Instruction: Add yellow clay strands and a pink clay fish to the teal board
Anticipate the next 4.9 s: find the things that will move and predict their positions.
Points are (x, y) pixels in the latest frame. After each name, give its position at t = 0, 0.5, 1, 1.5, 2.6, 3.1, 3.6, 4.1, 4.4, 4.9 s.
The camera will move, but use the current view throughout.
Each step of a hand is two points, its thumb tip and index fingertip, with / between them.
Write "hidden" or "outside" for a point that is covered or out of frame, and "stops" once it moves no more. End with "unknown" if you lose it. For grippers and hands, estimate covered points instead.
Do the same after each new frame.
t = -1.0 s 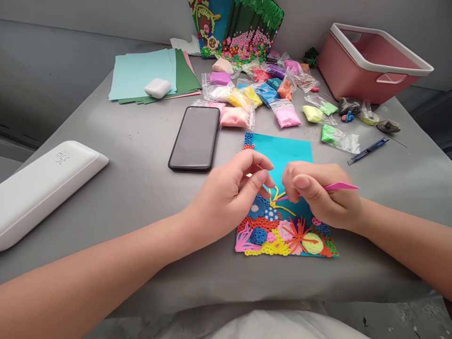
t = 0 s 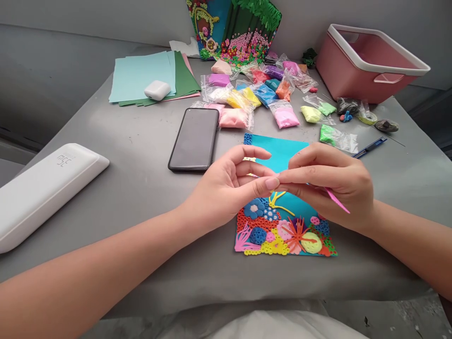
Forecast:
pink sculpting tool: (331, 195) (331, 200) (347, 178) (318, 198) (336, 177) (341, 192) (325, 207) (320, 213) (315, 215) (309, 209)
small piece of yellow clay: hidden hidden (263, 177) (273, 192) (267, 168) hidden hidden hidden hidden hidden
left hand: (291, 184)/(268, 160) (291, 185)/(271, 163) (278, 167)/(272, 167) (287, 186)/(276, 160) (282, 176)/(275, 161) (279, 163)/(271, 164) (271, 155)/(273, 160) stops
right hand: (281, 184)/(274, 187) (282, 188)/(273, 188) (303, 157)/(292, 169) (282, 185)/(263, 182) (281, 182)/(291, 171) (300, 176)/(291, 188) (286, 203)/(280, 206) (283, 211)/(286, 210) (284, 210)/(279, 216) (281, 213)/(285, 211)

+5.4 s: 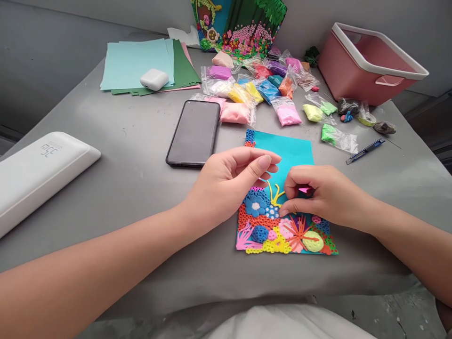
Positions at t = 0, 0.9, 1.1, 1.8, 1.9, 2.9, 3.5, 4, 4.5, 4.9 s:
pink sculpting tool: (304, 190) (361, 177) (384, 171) (311, 189) (311, 189) (381, 175) (362, 214) (351, 210) (349, 197) (360, 174)
small piece of yellow clay: hidden hidden hidden hidden hidden hidden hidden (296, 187) (273, 162) (272, 163)
left hand: (282, 155)/(280, 163) (284, 156)/(282, 165) (284, 156)/(282, 165) (283, 158)/(283, 166) (282, 159)/(282, 167) (299, 181)/(288, 158) (309, 199)/(297, 169) (309, 193)/(292, 166) (289, 163)/(271, 160) (280, 154)/(272, 157)

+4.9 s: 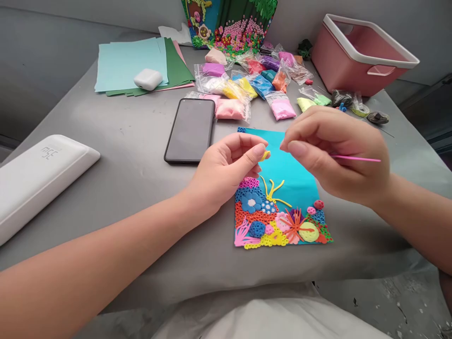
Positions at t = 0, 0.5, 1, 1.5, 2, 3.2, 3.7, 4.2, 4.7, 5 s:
pink sculpting tool: (346, 158) (340, 169) (340, 179) (330, 200) (324, 197) (336, 197) (319, 193) (314, 202) (340, 186) (331, 193)
left hand: (273, 146)/(266, 150) (279, 157)/(263, 148) (264, 144)/(259, 144) (271, 145)/(260, 147) (273, 146)/(260, 149) (271, 148)/(262, 148) (275, 149)/(263, 149) stops
right hand: (286, 149)/(287, 162) (285, 172)/(286, 177) (292, 186)/(298, 187) (289, 201)/(279, 203) (285, 203)/(280, 207) (295, 195)/(289, 197) (290, 194)/(279, 201) (286, 201)/(279, 209) (330, 182)/(295, 201) (326, 190)/(307, 208)

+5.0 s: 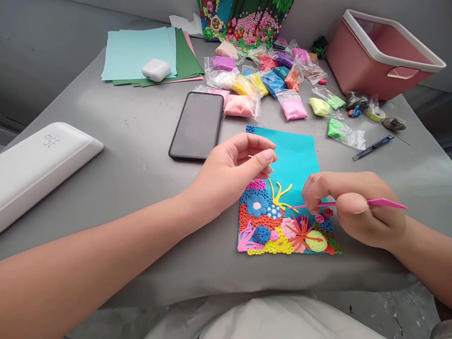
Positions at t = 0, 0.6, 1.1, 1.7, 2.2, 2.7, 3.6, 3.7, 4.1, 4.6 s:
pink sculpting tool: (350, 204) (341, 205) (361, 193) (371, 193) (361, 194) (348, 204) (355, 205) (351, 207) (347, 205) (345, 216)
small piece of yellow clay: (272, 160) (272, 162) (289, 169) (291, 174) (285, 169) (281, 168) stops
left hand: (293, 151)/(274, 151) (293, 151)/(274, 152) (301, 172)/(287, 148) (307, 176)/(290, 166) (298, 167)/(284, 161) (288, 162)/(282, 162) stops
right hand: (347, 202)/(318, 217) (316, 204)/(309, 217) (309, 176)/(294, 173) (325, 163)/(310, 165) (304, 178)/(293, 179) (305, 184)/(298, 190) (303, 190)/(287, 196) (301, 192)/(287, 197) (294, 197)/(297, 199) (298, 196)/(290, 200)

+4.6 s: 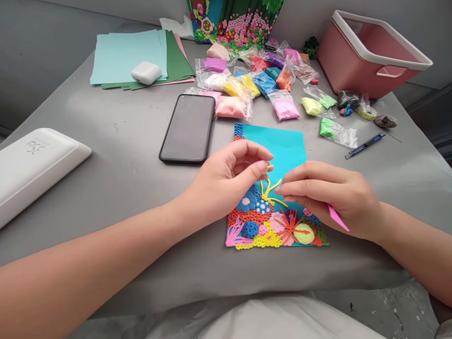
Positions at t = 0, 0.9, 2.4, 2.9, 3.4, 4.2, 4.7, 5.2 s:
pink sculpting tool: (335, 215) (324, 217) (335, 207) (336, 196) (360, 215) (357, 205) (354, 214) (362, 204)
small piece of yellow clay: (270, 168) (269, 168) (270, 169) (271, 168) (285, 187) (280, 176) (285, 187) (287, 184)
left hand: (278, 163)/(271, 162) (275, 163)/(270, 162) (275, 163)/(270, 162) (276, 163)/(270, 161) (293, 185)/(286, 164) (295, 177)/(277, 161) (295, 197)/(281, 163) (295, 199)/(283, 162)
right hand: (289, 197)/(281, 201) (285, 204)/(274, 211) (312, 204)/(295, 219) (342, 185)/(298, 207) (295, 188)/(281, 185) (304, 177)/(295, 184) (296, 188)/(280, 188) (304, 179)/(296, 185)

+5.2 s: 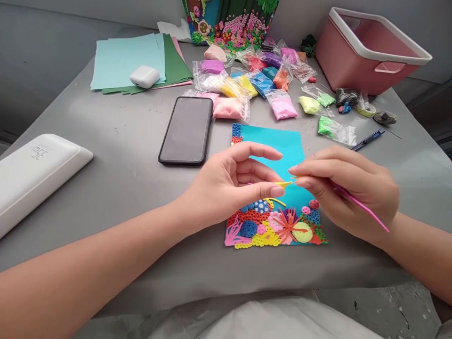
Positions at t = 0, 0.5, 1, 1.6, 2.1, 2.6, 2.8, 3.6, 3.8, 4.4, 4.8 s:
pink sculpting tool: (357, 202) (346, 211) (360, 203) (327, 218) (334, 217) (331, 218) (332, 215) (328, 221) (353, 199) (332, 206) (330, 204)
small piece of yellow clay: (282, 184) (284, 188) (271, 162) (271, 163) (271, 163) (271, 163) stops
left hand: (290, 198)/(279, 162) (292, 200)/(279, 164) (283, 171)/(265, 155) (284, 170)/(263, 158) (282, 169)/(262, 158) (284, 169)/(262, 158) (284, 168)/(262, 158) (287, 170)/(262, 159) (286, 171)/(263, 159) (287, 174)/(265, 160) (287, 177)/(264, 162)
right hand: (300, 178)/(292, 184) (299, 184)/(288, 189) (299, 183)/(292, 190) (285, 204)/(288, 205) (284, 210)/(284, 212) (287, 206)/(275, 215) (287, 202)/(278, 215) (290, 209)/(275, 219) (364, 193)/(296, 207) (300, 199)/(294, 220) (302, 194)/(293, 219)

